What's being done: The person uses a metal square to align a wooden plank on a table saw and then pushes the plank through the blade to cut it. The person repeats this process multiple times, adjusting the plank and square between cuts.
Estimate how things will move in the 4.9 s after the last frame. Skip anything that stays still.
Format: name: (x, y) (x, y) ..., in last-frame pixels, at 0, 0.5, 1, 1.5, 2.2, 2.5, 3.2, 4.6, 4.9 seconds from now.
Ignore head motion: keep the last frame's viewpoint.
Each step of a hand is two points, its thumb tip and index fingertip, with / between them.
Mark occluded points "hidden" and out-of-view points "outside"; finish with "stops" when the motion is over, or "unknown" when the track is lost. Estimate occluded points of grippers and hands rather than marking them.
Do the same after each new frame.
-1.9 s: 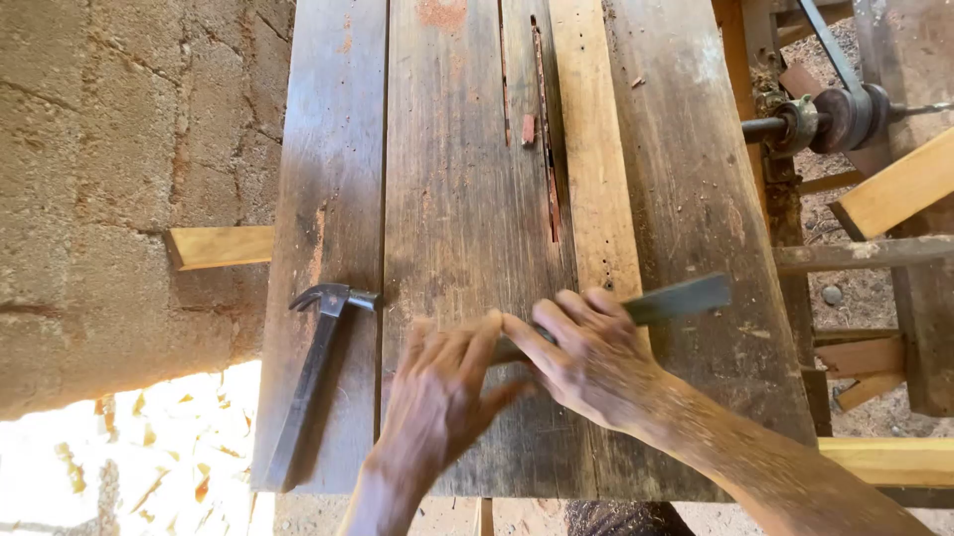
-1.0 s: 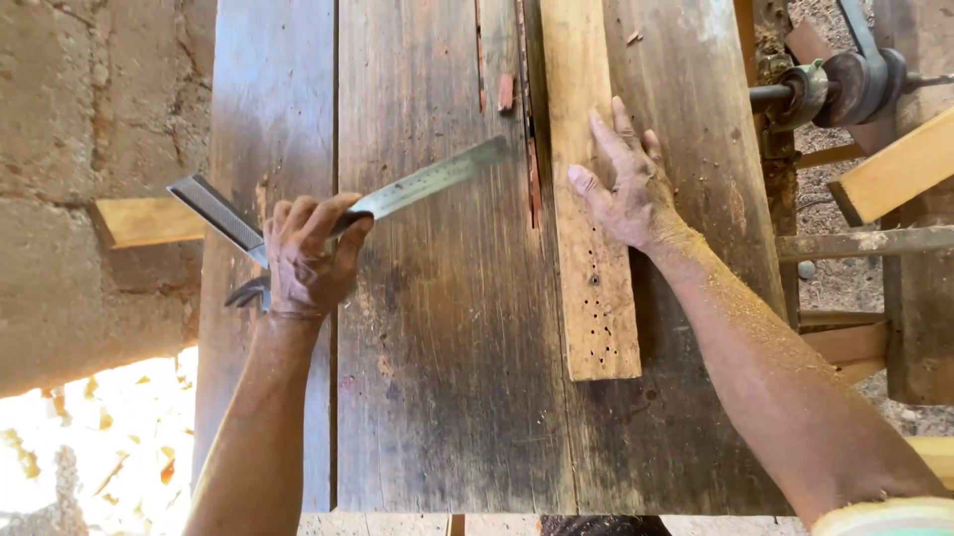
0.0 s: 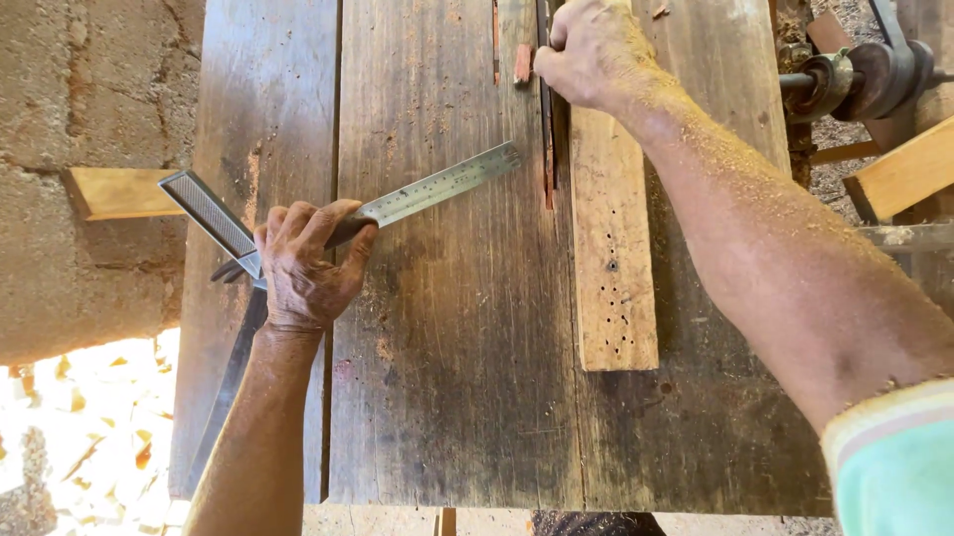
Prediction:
metal try square: (376, 213) (390, 207) (396, 190) (390, 184) (414, 174) (415, 176) (422, 176) stops
long pale wooden plank with nail holes: (607, 171) (607, 171) (607, 171) (607, 171) (607, 171) (607, 171) (606, 187) (615, 185) (615, 191)
left hand: (373, 230)/(356, 206) (387, 226)/(373, 203) (389, 207)/(377, 184) (387, 200)/(373, 176) (409, 190)/(404, 166) (407, 189)/(404, 165) (411, 186)/(410, 167) (414, 187)/(420, 165) (414, 187)/(419, 167)
right hand: (554, 59)/(567, 69) (556, 105)/(578, 102) (551, 98)/(575, 99) (551, 9)/(581, 24) (556, 57)/(566, 76) (561, 54)/(566, 76) (586, 138)/(615, 81) (581, 144)/(609, 85) (582, 143)/(608, 85)

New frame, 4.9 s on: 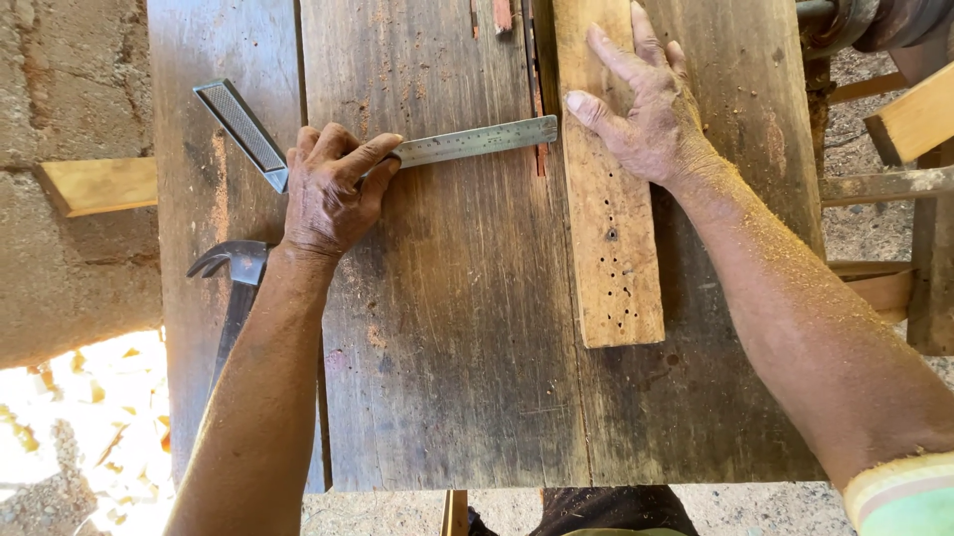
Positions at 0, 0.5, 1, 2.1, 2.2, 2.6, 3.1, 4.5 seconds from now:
long pale wooden plank with nail holes: (604, 152) (607, 148) (610, 140) (607, 128) (606, 125) (604, 129) (603, 131) (611, 126)

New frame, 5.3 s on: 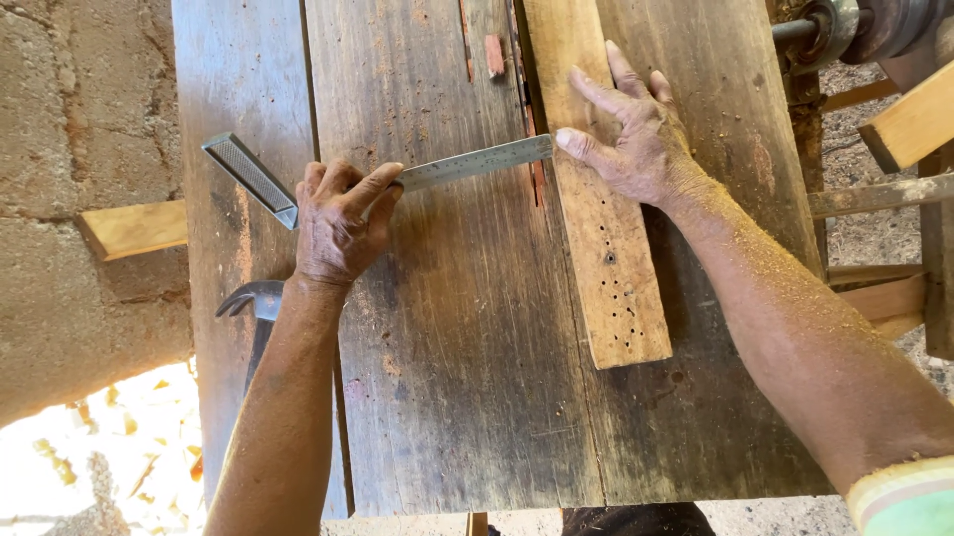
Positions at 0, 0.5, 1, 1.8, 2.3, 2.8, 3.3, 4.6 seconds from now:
long pale wooden plank with nail holes: (592, 164) (590, 162) (591, 164) (589, 117) (587, 146) (589, 153) (586, 143) (588, 124)
right hand: (561, 143)/(576, 75) (545, 211)/(587, 97) (557, 209)/(593, 102) (558, 205)/(597, 100) (557, 206)/(594, 102) (556, 202)/(590, 102) (556, 201)/(592, 102) (555, 193)/(592, 95)

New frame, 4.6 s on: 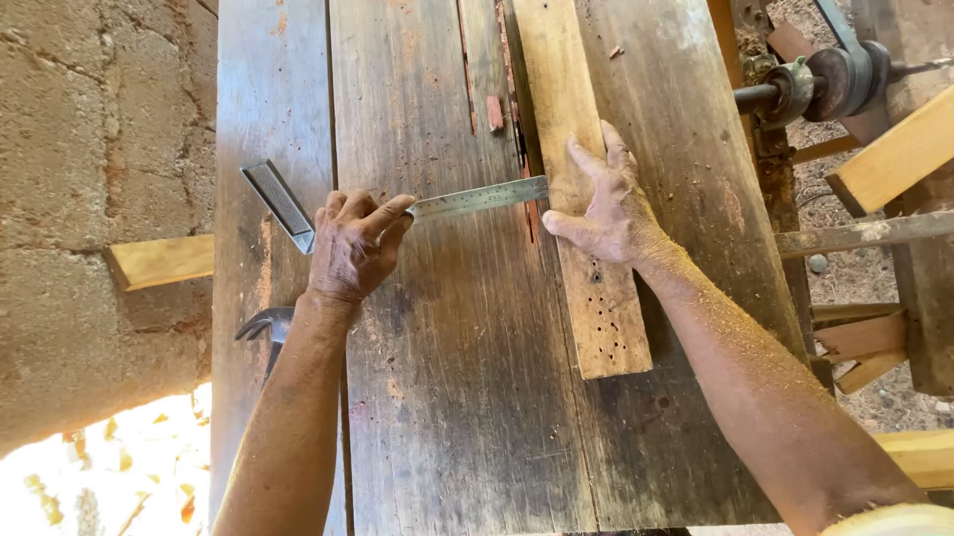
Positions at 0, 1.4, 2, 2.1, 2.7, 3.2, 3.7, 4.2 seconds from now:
metal try square: (419, 208) (383, 226) (412, 226) (414, 219) (415, 209) stops
long pale wooden plank with nail holes: (575, 167) (571, 143) (570, 138) (569, 130) (573, 173) (576, 187) stops
left hand: (404, 221)/(410, 203) (374, 240)/(368, 216) (416, 239)/(404, 214) (420, 237)/(408, 212) (415, 225)/(408, 197) stops

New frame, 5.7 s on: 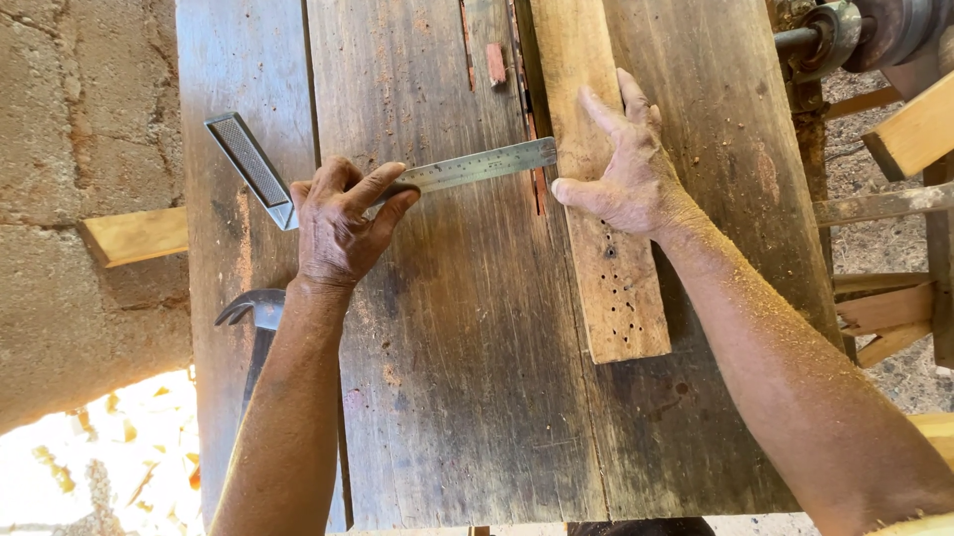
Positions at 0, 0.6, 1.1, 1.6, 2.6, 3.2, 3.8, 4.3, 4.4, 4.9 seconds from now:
metal try square: (414, 179) (415, 180) (415, 180) (414, 182) (415, 183) (414, 182) (412, 190) (316, 69) (338, 37) outside
long pale wooden plank with nail holes: (592, 152) (593, 153) (592, 153) (591, 153) (594, 152) (592, 149) (581, 96) (583, 82) (581, 87) (570, 54)
left hand: (413, 200)/(399, 170) (412, 199)/(399, 170) (413, 199)/(399, 170) (414, 201)/(400, 173) (416, 202)/(401, 175) (416, 201)/(401, 174) (412, 210)/(397, 181) (328, 88)/(307, 63) (346, 53)/(327, 31) (379, 1)/outside
right hand: (559, 198)/(590, 94) (561, 199)/(590, 95) (562, 198)/(590, 97) (557, 200)/(589, 99) (575, 165)/(587, 100) (572, 164)/(585, 98) (571, 167)/(586, 98) (556, 199)/(589, 90) stops

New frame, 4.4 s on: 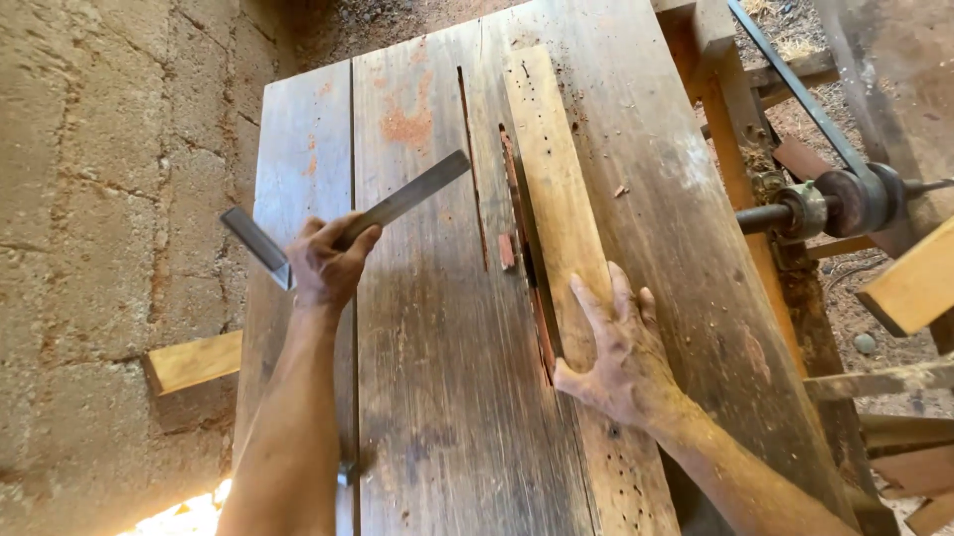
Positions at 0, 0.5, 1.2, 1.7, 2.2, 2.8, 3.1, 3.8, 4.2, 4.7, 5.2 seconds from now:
metal try square: (370, 219) (398, 173) (418, 160) (420, 152) stops
long pale wooden plank with nail holes: (577, 271) (567, 241) (563, 241) (564, 235) (563, 243) (564, 254) (563, 251) (567, 260) (565, 256) stops
left hand: (375, 231)/(361, 214) (406, 184)/(396, 167) (414, 173)/(408, 153) (423, 164)/(412, 150) stops
right hand: (555, 371)/(581, 273) (553, 371)/(571, 268) (549, 372)/(566, 276) (557, 370)/(570, 279) (549, 365)/(569, 288) (562, 375)/(570, 323) (562, 372)/(565, 324) (563, 371)/(565, 337) (567, 355)/(564, 334) (561, 358)/(562, 335) (564, 359)/(555, 337)

